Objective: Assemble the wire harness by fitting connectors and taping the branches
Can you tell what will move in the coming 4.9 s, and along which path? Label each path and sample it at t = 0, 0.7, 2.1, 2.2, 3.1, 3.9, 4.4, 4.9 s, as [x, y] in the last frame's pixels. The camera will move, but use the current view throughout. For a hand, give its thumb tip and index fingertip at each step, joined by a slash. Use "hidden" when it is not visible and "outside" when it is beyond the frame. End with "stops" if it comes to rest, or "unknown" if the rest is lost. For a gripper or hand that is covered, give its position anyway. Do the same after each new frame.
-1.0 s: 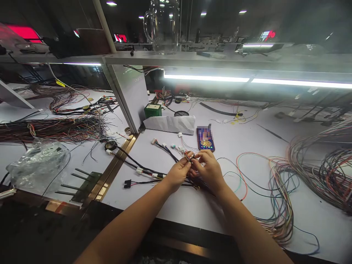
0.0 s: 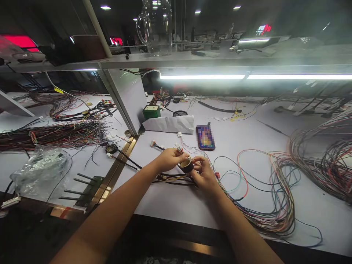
roll of black tape: [186, 166] [189, 172] [198, 165] [198, 165] [196, 164] [196, 173] [197, 171] [191, 173]
left hand: [190, 155]/[191, 160] [197, 162]/[194, 166] [193, 158]/[192, 163] [198, 161]/[196, 165] [201, 159]/[199, 162] [193, 165]/[188, 172] [190, 164]/[191, 168] [200, 175]/[194, 177]
right hand: [190, 170]/[193, 161] [187, 167]/[185, 159] [197, 168]/[194, 161] unknown

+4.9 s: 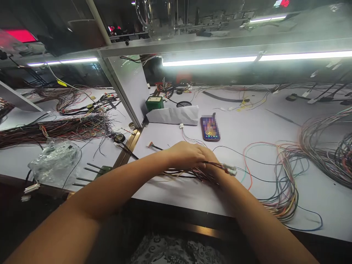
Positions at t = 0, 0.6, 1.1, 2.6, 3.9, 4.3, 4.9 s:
multicolored wire harness with connectors: [200, 175] [198, 173] [199, 174] [197, 174] [199, 171] [195, 171] [192, 173]
roll of black tape: [196, 162] [189, 165] [196, 158] [238, 151] stops
left hand: [205, 164]/[199, 166] [196, 152]/[190, 157] [194, 164]/[190, 162] [183, 159]/[182, 159] [183, 178]/[198, 178] [177, 169]/[182, 166] [178, 154]/[178, 148]

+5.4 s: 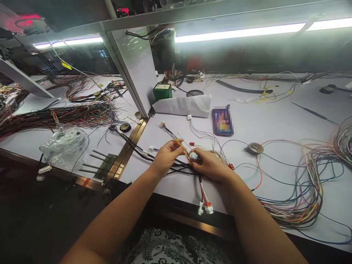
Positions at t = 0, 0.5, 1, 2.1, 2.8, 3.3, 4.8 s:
left hand: [185, 149]/[185, 144] [185, 181]/[194, 184] [190, 155]/[191, 152] [181, 151]/[182, 147] [183, 153]/[184, 148] [183, 154]/[185, 149] [183, 155]/[185, 151]
right hand: [193, 162]/[190, 158] [197, 158]/[194, 157] [191, 158]/[186, 155] [190, 152]/[189, 152] [190, 154]/[189, 154] [189, 154]/[188, 156] [191, 157]/[189, 158]

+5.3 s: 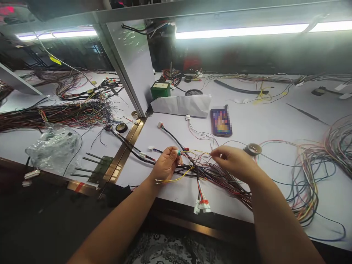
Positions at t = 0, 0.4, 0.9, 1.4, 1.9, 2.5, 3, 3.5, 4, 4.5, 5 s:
left hand: [175, 151]/[177, 151] [176, 151]/[177, 148] [175, 150]/[176, 148] [175, 150]/[175, 149] [178, 152]/[179, 150] [181, 155]/[183, 153] [181, 154]/[182, 152] [181, 155]/[183, 153] [182, 156]/[184, 154] [182, 154]/[183, 153] [183, 155]/[184, 156]
right hand: [214, 156]/[210, 156] [214, 161]/[213, 164] [211, 154]/[205, 152] [212, 155]/[205, 150] [187, 155]/[184, 155] [189, 155]/[186, 157] [191, 158]/[189, 157] [189, 156]/[190, 159] [189, 158]/[188, 160] [190, 154]/[190, 158] [190, 157]/[188, 159]

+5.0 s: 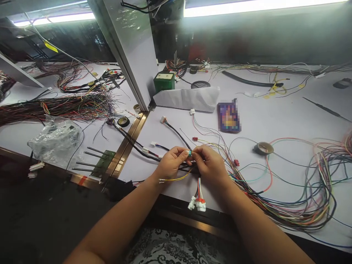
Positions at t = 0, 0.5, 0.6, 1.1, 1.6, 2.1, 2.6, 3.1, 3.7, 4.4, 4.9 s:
multicolored wire harness with connectors: [199, 170] [205, 169] [206, 168] [204, 168] [203, 167] [202, 169] [202, 168] [202, 168] [202, 169] [201, 171] [202, 174]
left hand: [188, 152]/[188, 153] [182, 148]/[182, 148] [180, 148]/[181, 147] [177, 145]/[177, 145] [177, 145]/[177, 145] [179, 146]/[180, 145] [182, 148]/[185, 147] [184, 150]/[186, 149] [189, 151]/[184, 147] [192, 146]/[192, 143] [187, 152]/[183, 152]
right hand: [195, 155]/[193, 156] [215, 144]/[213, 147] [220, 146]/[221, 150] [226, 151]/[225, 144] [253, 150]/[246, 148] [201, 146]/[196, 145] [195, 152]/[193, 153] [194, 153]/[192, 153] [192, 153]/[190, 146] [191, 159]/[190, 153] [197, 155]/[193, 150]

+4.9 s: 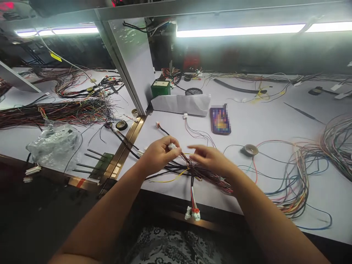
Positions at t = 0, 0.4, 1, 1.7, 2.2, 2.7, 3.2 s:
multicolored wire harness with connectors: [196, 170] [196, 169] [197, 171] [192, 170] [192, 173] [166, 171] [180, 176]
left hand: [182, 150]/[179, 150] [178, 168]/[177, 167] [167, 158]/[164, 162] [165, 139]/[166, 134] [165, 140]/[171, 142] [171, 144]/[174, 142] [172, 140]/[174, 142]
right hand: [191, 154]/[188, 150] [191, 150]/[194, 154] [270, 138]/[280, 132] [178, 131]/[177, 134] [174, 148]/[174, 153] unknown

